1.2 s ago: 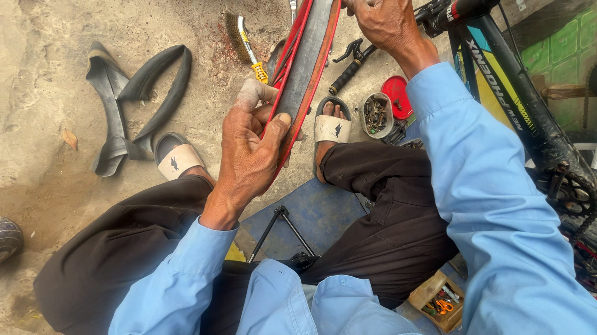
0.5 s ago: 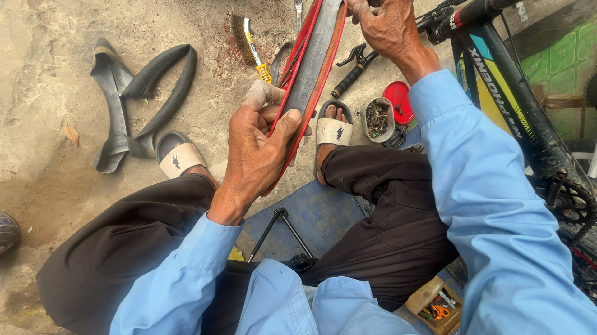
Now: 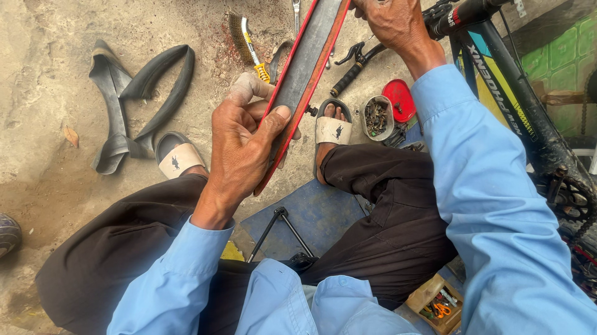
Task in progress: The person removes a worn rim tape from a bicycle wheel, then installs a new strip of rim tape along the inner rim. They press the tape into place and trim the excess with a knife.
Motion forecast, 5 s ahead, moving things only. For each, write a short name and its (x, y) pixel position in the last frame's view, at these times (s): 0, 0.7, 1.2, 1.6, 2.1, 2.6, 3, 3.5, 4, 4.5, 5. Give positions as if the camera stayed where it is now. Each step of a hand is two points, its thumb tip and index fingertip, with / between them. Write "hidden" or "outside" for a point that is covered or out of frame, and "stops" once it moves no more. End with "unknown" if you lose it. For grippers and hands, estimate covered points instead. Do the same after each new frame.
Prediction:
red spoked bicycle wheel with dark rim tape: (306, 71) (299, 71) (291, 75) (288, 77) (265, 85) (245, 79) (229, 82) (183, 101) (156, 96) (156, 85) (164, 79)
metal scissors with dark handles: hidden hidden (371, 33) (369, 40) (359, 57) (348, 75) (343, 81) (332, 92) (318, 106) (305, 128) (304, 144)
left hand: (285, 110)/(283, 100) (277, 105)/(273, 96) (261, 101)/(257, 89) (250, 97)/(246, 82) (220, 85)/(212, 75) (186, 75)/(181, 62) (165, 65)/(164, 38) (128, 64)/(143, 74) (106, 62)/(119, 52) (106, 52)/(110, 28) (123, 52)/(120, 27)
right hand: outside/(358, 6) outside/(363, 8) (361, 1)/(358, 14) (356, 7)/(353, 17) (345, 27)/(346, 36) (333, 46)/(334, 56) (329, 55)/(327, 64) (312, 71)/(317, 79) (294, 91)/(303, 99) (281, 118)/(290, 128) (280, 137)/(281, 142)

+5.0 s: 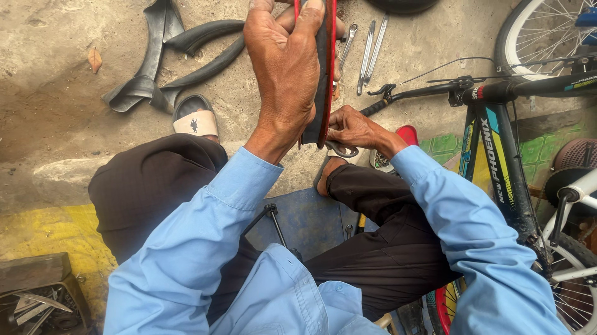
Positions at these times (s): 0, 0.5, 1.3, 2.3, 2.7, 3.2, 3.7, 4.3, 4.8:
red spoked bicycle wheel with dark rim tape: (319, 37) (317, 39) (321, 46) (286, 53) (282, 60) stops
metal scissors with dark handles: (340, 148) (342, 155) (333, 165) (353, 123) (342, 133) (351, 127) (337, 121) (333, 120) (329, 125)
left hand: (314, 2)/outside (311, 3)/outside (321, 12)/(316, 0) (269, 3)/(255, 3) (255, 9)/(242, 5) (251, 17)/(234, 9) (257, 23)/(244, 19) stops
right hand: (322, 134)/(319, 140) (324, 146)/(332, 153) (313, 155)/(316, 161) (348, 142)/(362, 138) (326, 145)/(336, 130) (340, 131)/(341, 119) (331, 129)/(339, 121) (330, 126)/(338, 121) (324, 132)/(334, 124)

